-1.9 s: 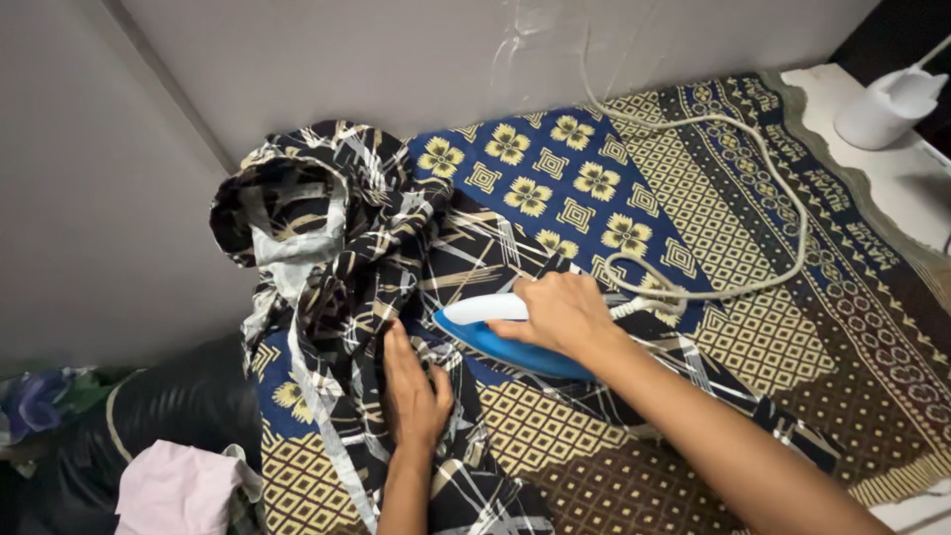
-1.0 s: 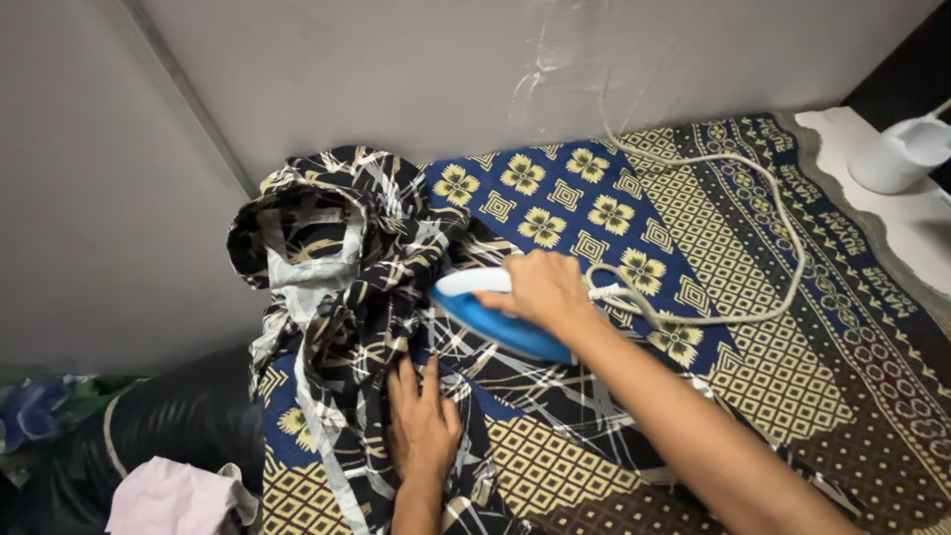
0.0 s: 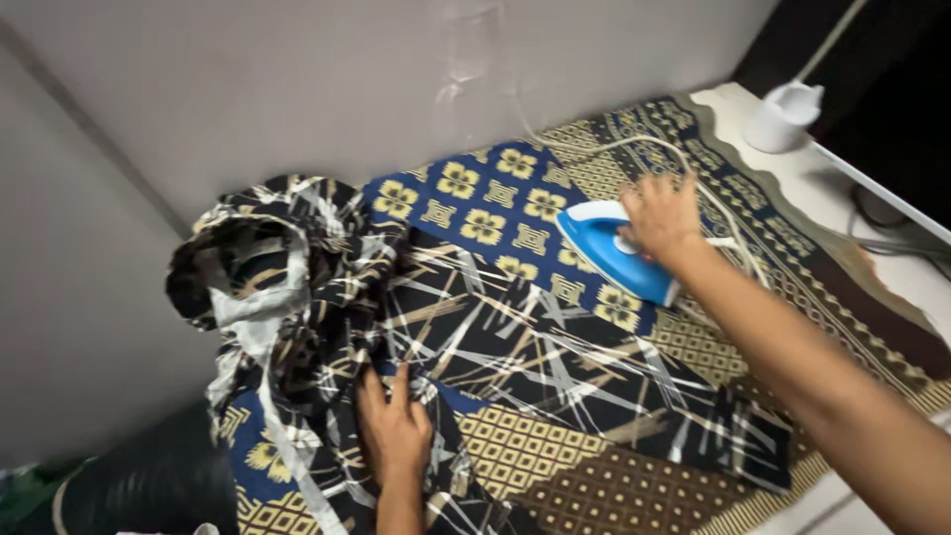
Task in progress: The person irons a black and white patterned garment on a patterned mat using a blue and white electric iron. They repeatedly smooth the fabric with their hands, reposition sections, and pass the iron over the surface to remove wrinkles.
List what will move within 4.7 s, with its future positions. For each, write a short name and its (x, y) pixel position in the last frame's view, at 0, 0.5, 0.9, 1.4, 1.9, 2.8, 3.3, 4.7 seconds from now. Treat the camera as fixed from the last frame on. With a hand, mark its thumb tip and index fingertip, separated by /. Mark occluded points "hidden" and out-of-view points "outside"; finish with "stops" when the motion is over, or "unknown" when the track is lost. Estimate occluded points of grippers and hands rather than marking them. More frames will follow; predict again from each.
black and white patterned shirt: (371, 327) (371, 327) (390, 341) (372, 330) (402, 367) (435, 305) (423, 316) (422, 294)
left hand: (413, 402)/(402, 363) (410, 385)/(399, 363) (421, 338)/(382, 335) (327, 274)/(311, 270) (347, 215)/(358, 202) (568, 405)/(576, 371) (608, 403)/(618, 374) (478, 357)/(448, 326)
right hand: (616, 232)/(626, 184) (644, 454)/(631, 425) (677, 444)/(665, 421) (696, 428)/(679, 410) (733, 476)/(714, 465) (765, 478)/(768, 455) (799, 448)/(793, 430) (871, 451)/(862, 444)

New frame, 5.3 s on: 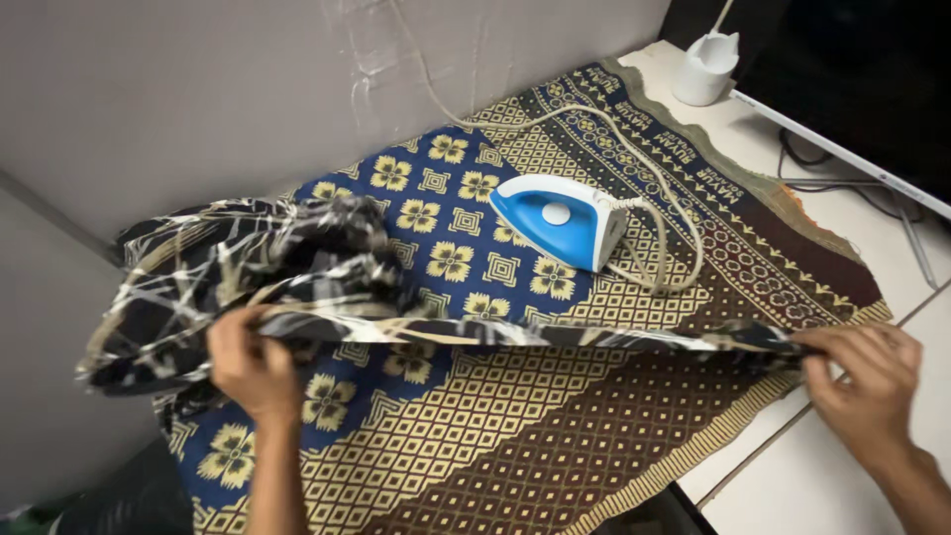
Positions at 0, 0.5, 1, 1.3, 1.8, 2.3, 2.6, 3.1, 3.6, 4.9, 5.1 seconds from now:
black and white patterned shirt: (319, 297) (318, 254) (385, 323) (377, 320) (369, 317) (334, 305) (319, 310) (345, 314) (336, 315) (347, 304) (366, 298)
left hand: (268, 332)/(270, 311) (266, 294)/(271, 269) (351, 434)/(359, 410) (381, 390)/(363, 401) (384, 401)/(353, 378) (416, 278)/(409, 252) (399, 263)/(398, 250) (358, 426)/(358, 394) (350, 433)/(346, 417) (399, 347)/(380, 307) (399, 342)/(381, 306)
right hand: (820, 345)/(803, 346) (805, 295)/(794, 288) (768, 370)/(754, 357) (706, 351)/(680, 346) (444, 395)/(435, 353) (445, 387)/(435, 339) (440, 397)/(432, 347) (416, 293)/(420, 260) (406, 293)/(411, 252) (655, 345)/(668, 301) (770, 318)/(761, 292)

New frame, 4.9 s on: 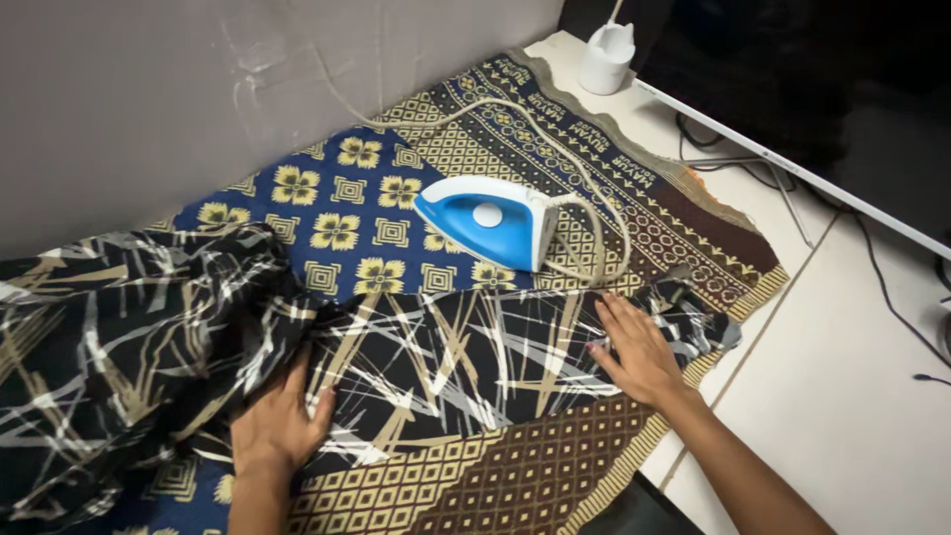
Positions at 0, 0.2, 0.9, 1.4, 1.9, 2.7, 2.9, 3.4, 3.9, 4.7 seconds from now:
blue and white electric iron: (490, 221) (490, 221) (490, 221) (490, 221) (490, 221) (490, 221) (490, 221) (490, 221) (490, 221) (450, 279)
black and white patterned shirt: (260, 349) (283, 343) (297, 339) (306, 351) (327, 347) (319, 340) (332, 337) (293, 347) (293, 347) (279, 338)
left hand: (329, 388)/(301, 345) (329, 383)/(302, 344) (384, 331)/(354, 299) (529, 349)/(505, 310) (647, 354)/(637, 306) (646, 353)/(639, 302) (647, 354)/(634, 297) (630, 365)/(611, 305) (358, 399)/(326, 360) (235, 458)/(252, 464)
right hand: (594, 346)/(601, 299) (692, 305)/(682, 281) (718, 290)/(708, 277) (735, 309)/(730, 314) (715, 323)/(721, 324) (702, 289)/(720, 270) (712, 296)/(712, 283) (614, 336)/(628, 292) (582, 274)/(593, 270) (444, 276)/(444, 247)

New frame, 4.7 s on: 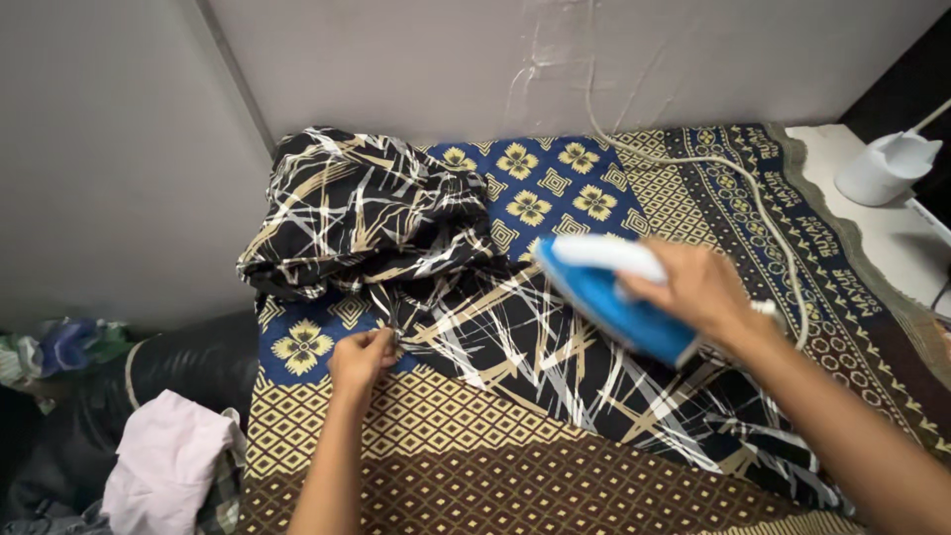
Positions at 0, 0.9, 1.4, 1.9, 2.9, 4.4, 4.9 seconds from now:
blue and white electric iron: (617, 294) (547, 298) (515, 334) (495, 353) (508, 339) (611, 361) (558, 309)
black and white patterned shirt: (453, 267) (434, 264) stops
left hand: (390, 328)/(394, 342) (395, 325)/(388, 344) (391, 320)/(391, 334) (393, 320)/(391, 328) (399, 330)/(388, 343) (481, 313)/(480, 267) (468, 323)/(459, 246)
right hand: (624, 283)/(634, 262) (526, 269)/(542, 251) (491, 316)/(500, 291) (464, 343)/(474, 314) (481, 316)/(496, 286) (594, 334)/(617, 311) (538, 276)/(563, 267)

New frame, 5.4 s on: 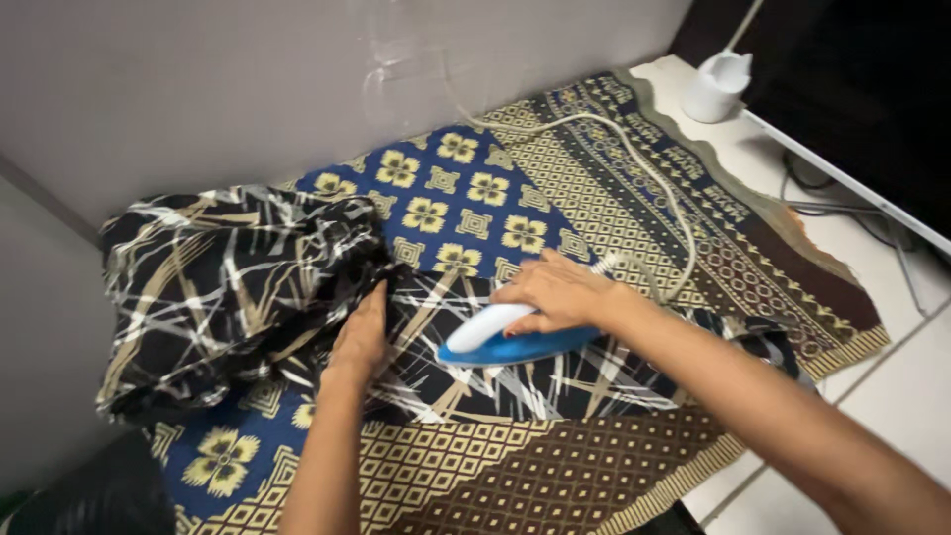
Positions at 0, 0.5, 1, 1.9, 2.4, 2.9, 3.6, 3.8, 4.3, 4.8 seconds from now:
blue and white electric iron: (520, 330) (567, 323) (551, 316) (622, 325) (632, 326) (624, 339) (661, 377) (683, 377) (681, 385) (597, 375)
left hand: (388, 347)/(380, 280) (536, 372)/(580, 332) (556, 352)/(572, 319) (699, 319)/(660, 308) (714, 318)/(675, 308) (697, 343)/(657, 325) (742, 381)/(696, 363) (770, 388)/(724, 373) (759, 412)/(720, 382) (652, 403)/(622, 370)
right hand: (512, 337)/(498, 309) (689, 309)/(664, 299) (731, 352)/(726, 325) (775, 348)/(776, 318) (803, 358)/(790, 333) (793, 369)/(773, 343) (791, 372)/(777, 344) (791, 376)/(775, 346) (790, 375)/(774, 348) (786, 369)/(770, 345)

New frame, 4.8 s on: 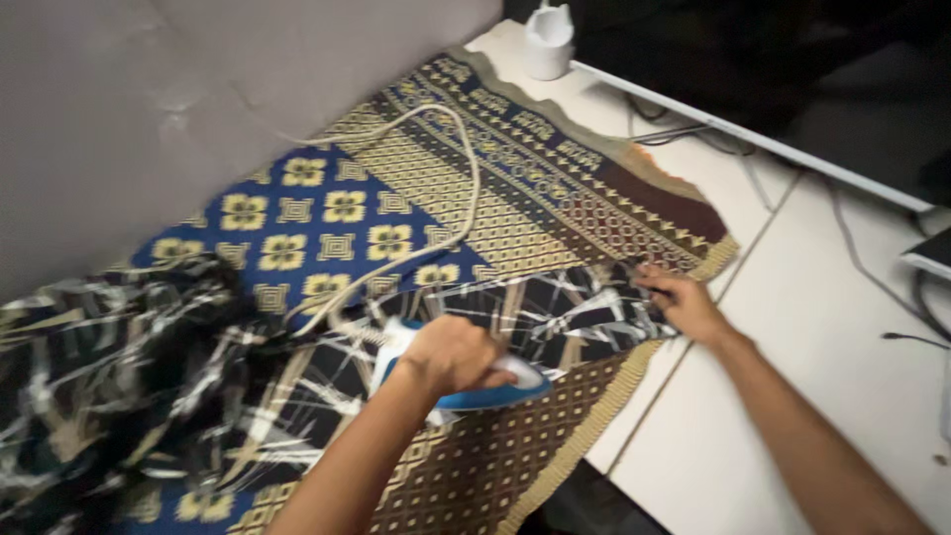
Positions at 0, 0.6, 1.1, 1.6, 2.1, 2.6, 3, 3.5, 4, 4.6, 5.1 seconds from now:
blue and white electric iron: (458, 372) (429, 376) (383, 385) (284, 434) (314, 378) (299, 416) (296, 372) (293, 462) (442, 352) (398, 351) (394, 351)
left hand: (512, 383)/(484, 358) (386, 403)/(406, 387) (205, 526)/(187, 484) outside/(128, 520) (174, 505)/(169, 516) (166, 502)/(165, 507) (166, 508)/(168, 514) (156, 503)/(162, 508) (214, 462)/(209, 479) (236, 406)/(226, 347) (190, 525)/(177, 467)
right hand: (650, 302)/(631, 284) (450, 362)/(413, 357) (353, 424)/(366, 380) (227, 468)/(256, 422) (256, 380)/(291, 346) (247, 418)/(287, 383) (234, 364)/(265, 327) (247, 471)/(277, 426) (399, 334)/(425, 306) (355, 336)/(382, 310) (344, 335)/(373, 309)

